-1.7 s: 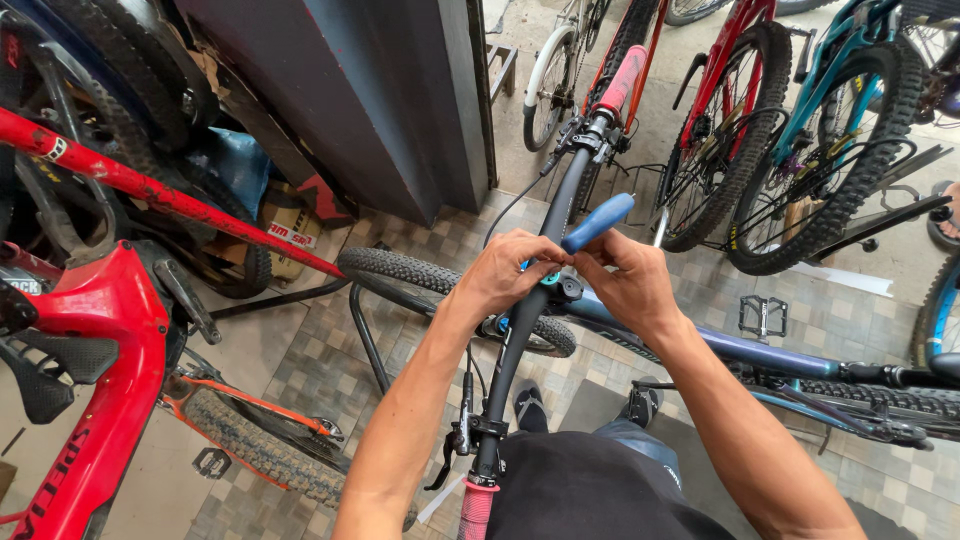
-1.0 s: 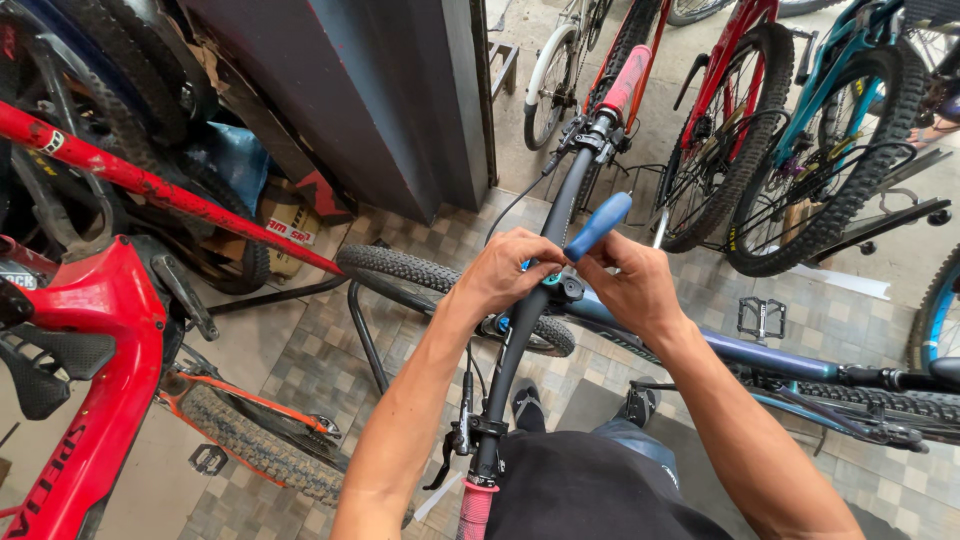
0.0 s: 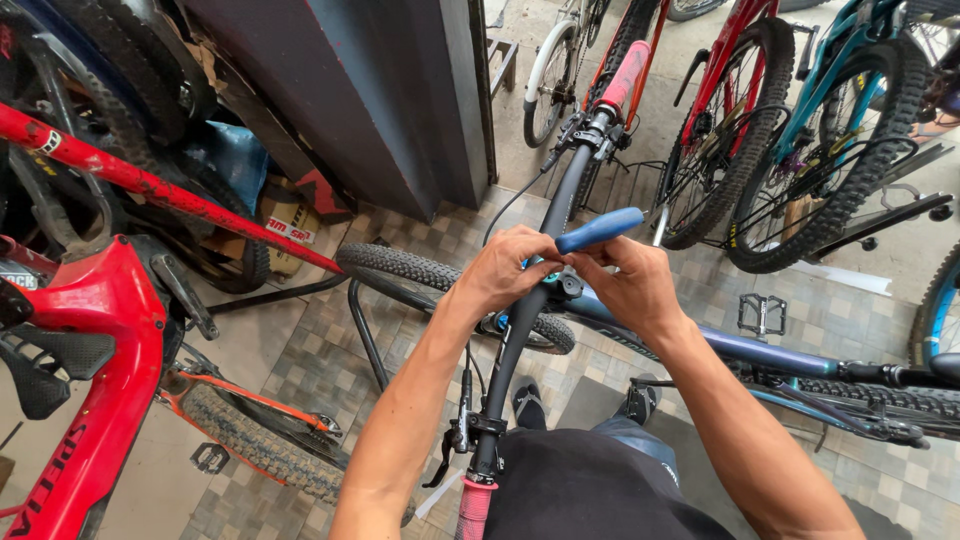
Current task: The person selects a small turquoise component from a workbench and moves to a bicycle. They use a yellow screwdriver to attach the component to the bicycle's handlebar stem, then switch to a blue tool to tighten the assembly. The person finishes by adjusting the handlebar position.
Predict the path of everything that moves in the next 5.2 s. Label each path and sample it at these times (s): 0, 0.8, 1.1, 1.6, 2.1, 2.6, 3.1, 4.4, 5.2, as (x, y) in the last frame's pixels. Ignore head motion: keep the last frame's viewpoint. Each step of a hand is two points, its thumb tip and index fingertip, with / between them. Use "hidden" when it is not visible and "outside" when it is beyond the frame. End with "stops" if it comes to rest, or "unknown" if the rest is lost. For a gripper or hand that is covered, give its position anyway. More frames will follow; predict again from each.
left hand: (560, 268)/(562, 259) (551, 290)/(552, 252) (551, 286)/(549, 254) (552, 286)/(554, 254) (567, 271)/(566, 259) (567, 272)/(572, 260) (562, 269)/(579, 253) (563, 265)/(571, 253) (563, 259)/(571, 245)

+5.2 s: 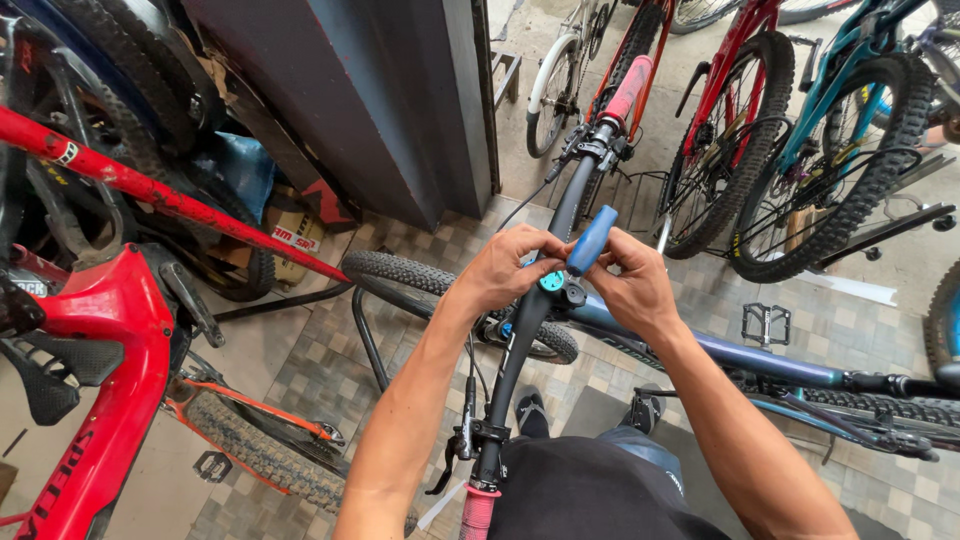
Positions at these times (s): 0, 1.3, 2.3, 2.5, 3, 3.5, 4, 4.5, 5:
blue T-handle hex wrench: (591, 241) (588, 248) (588, 245) (579, 246) (593, 249) (595, 245) (590, 262) (577, 254) (590, 220)
left hand: (560, 267)/(567, 253) (563, 272)/(566, 252) (559, 274)/(562, 255) (565, 268)/(557, 254) (566, 273)/(560, 258) (568, 273)/(564, 262) (565, 272)/(565, 259) (562, 270)/(563, 252) (585, 265)/(584, 244)
right hand: (575, 262)/(573, 248) (564, 270)/(565, 251) (561, 264)/(572, 256) (557, 263)/(578, 256) (579, 286)/(599, 193) (583, 259)/(588, 211) (602, 272)/(593, 219) (589, 267)/(578, 232) (597, 240)/(593, 205)

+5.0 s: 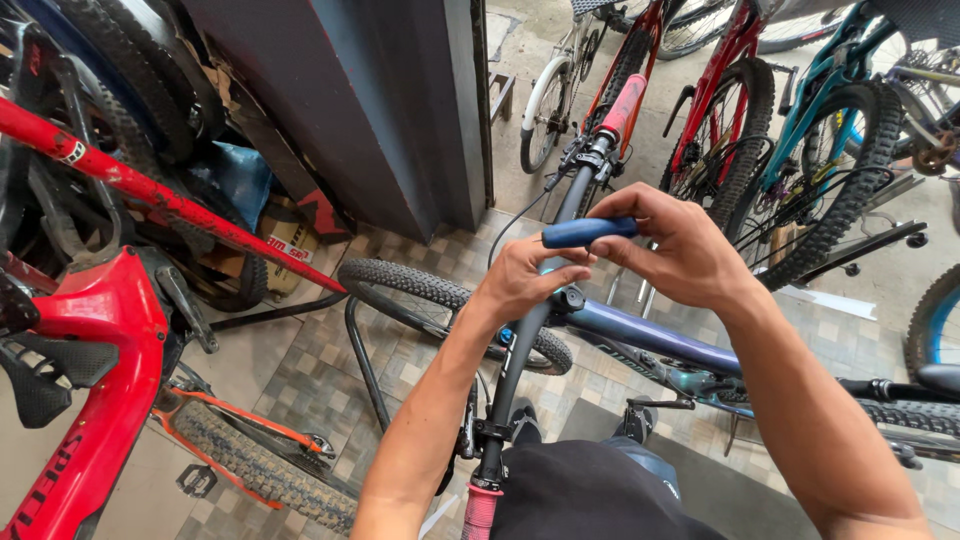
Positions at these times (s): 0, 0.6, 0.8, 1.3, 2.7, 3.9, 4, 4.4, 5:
blue T-handle hex wrench: (590, 233) (580, 273) (578, 273) (574, 275) (572, 277) (569, 264) (567, 260) (557, 265) (551, 268)
left hand: (582, 276)/(582, 256) (554, 304)/(552, 264) stops
right hand: (595, 252)/(593, 218) (592, 281)/(582, 261) (590, 281)/(578, 260) (593, 282)/(572, 264) (575, 291)/(583, 262) (571, 281)/(571, 252) (570, 276)/(568, 248) (565, 274)/(559, 254) (558, 280)/(550, 254)

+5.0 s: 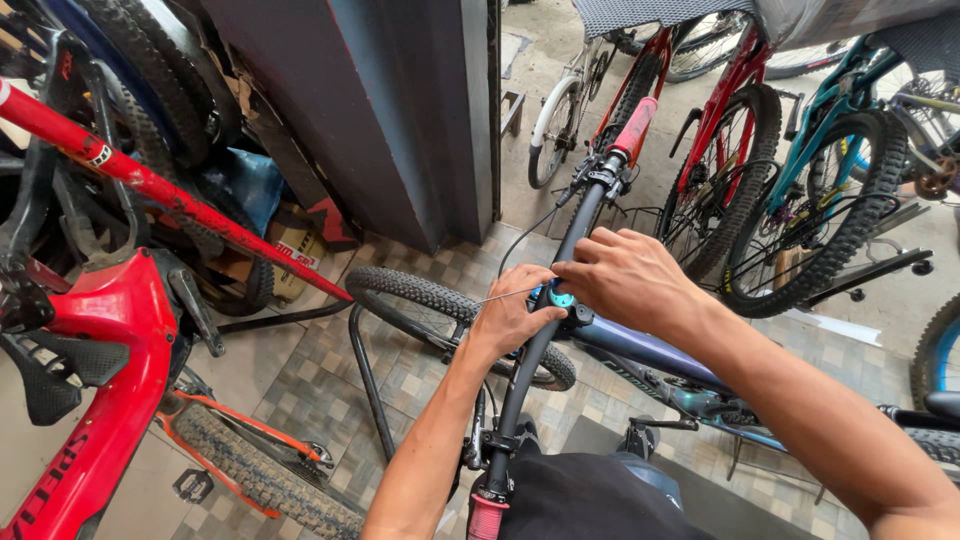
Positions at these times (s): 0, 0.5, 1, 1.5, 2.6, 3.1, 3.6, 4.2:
blue T-handle hex wrench: (558, 282) (561, 266) (556, 267) (564, 281) (568, 279) (606, 242) (614, 238) (615, 138)
blue-teal mountain bike with pink grips: (605, 333) (605, 334) (606, 332) (606, 332) (606, 330) (607, 333) (607, 335) (578, 333)
left hand: (563, 315)/(556, 276) (564, 313)/(557, 278) (564, 312)/(555, 273) (564, 313)/(556, 276) (566, 313)/(558, 275) (565, 316)/(561, 281) (559, 323)/(556, 279) (475, 478)/(389, 439)
right hand: (565, 294)/(557, 269) (556, 276)/(563, 255) (580, 289)/(553, 274) (578, 284)/(571, 268) (578, 292)/(576, 265) (616, 259)/(611, 226) (630, 249)/(623, 217) (611, 155)/(610, 123)

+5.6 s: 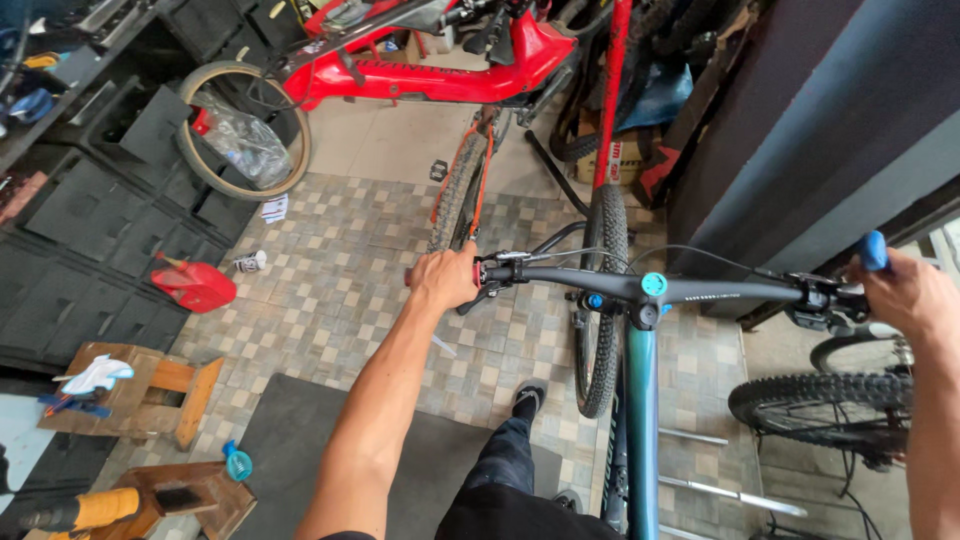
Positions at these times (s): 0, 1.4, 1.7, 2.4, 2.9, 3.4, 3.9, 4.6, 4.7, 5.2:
blue T-handle hex wrench: (874, 252) (840, 240) (845, 238) (840, 234) (848, 247) (834, 244) (829, 233) (703, 249) stops
left hand: (468, 278)/(464, 259) (463, 286)/(461, 252) (462, 287)/(455, 265) (462, 288)/(460, 256) (466, 294)/(464, 257) (478, 286)/(480, 241) (479, 305)/(479, 246) (577, 281)/(570, 262) stops
right hand: (865, 264)/(859, 273) (840, 249)/(853, 268) (848, 247)/(858, 268) (841, 245)/(853, 260) (848, 259)/(854, 259) (836, 256)/(849, 264) (839, 252)/(846, 251) (712, 269)/(720, 267) (709, 264)/(720, 268) (702, 261)/(719, 266)

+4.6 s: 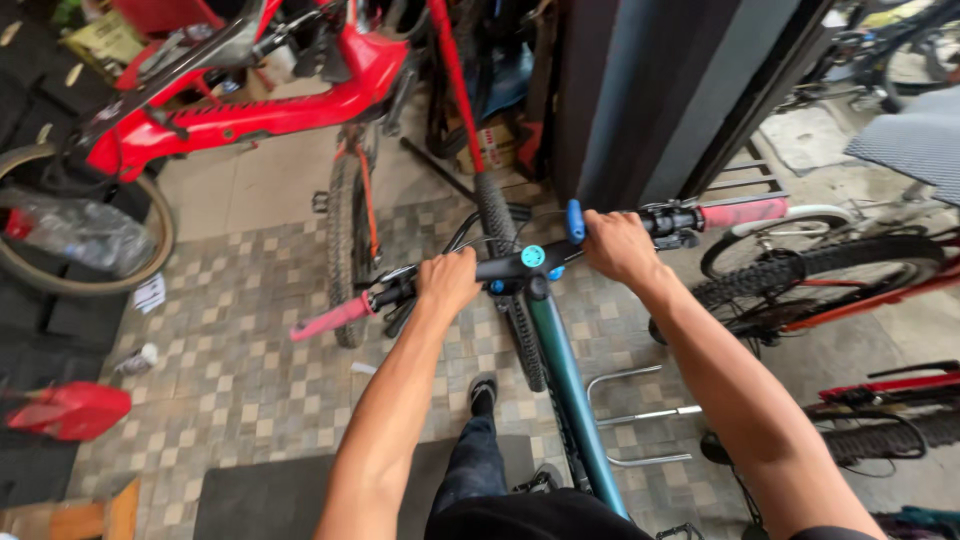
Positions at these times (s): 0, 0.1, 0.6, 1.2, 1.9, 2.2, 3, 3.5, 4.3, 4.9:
blue T-handle hex wrench: (574, 220) (577, 220) (575, 220) (575, 219) (574, 220) (575, 220) (706, 180) (711, 228) (699, 228) (613, 218)
blue-teal mountain bike with pink grips: (546, 320) (547, 318) (549, 317) (549, 317) (548, 320) (547, 318) (546, 316) (556, 319) (547, 320) (567, 320)
left hand: (477, 281)/(466, 266) (475, 280)/(467, 269) (472, 281)/(468, 273) (469, 279)/(466, 273) (465, 278)/(463, 272) (465, 277)/(463, 272) (467, 290)/(458, 261) (364, 328)/(339, 316) (355, 317)/(339, 320) (456, 303)/(436, 257)
right hand: (587, 235)/(593, 232) (583, 232)/(593, 233) (577, 231)/(592, 231) (579, 233)/(592, 231) (579, 233)/(591, 232) (580, 233)/(591, 233) (699, 203)/(710, 190) (706, 250)/(718, 213) (697, 249)/(704, 210) (621, 232)/(631, 234)

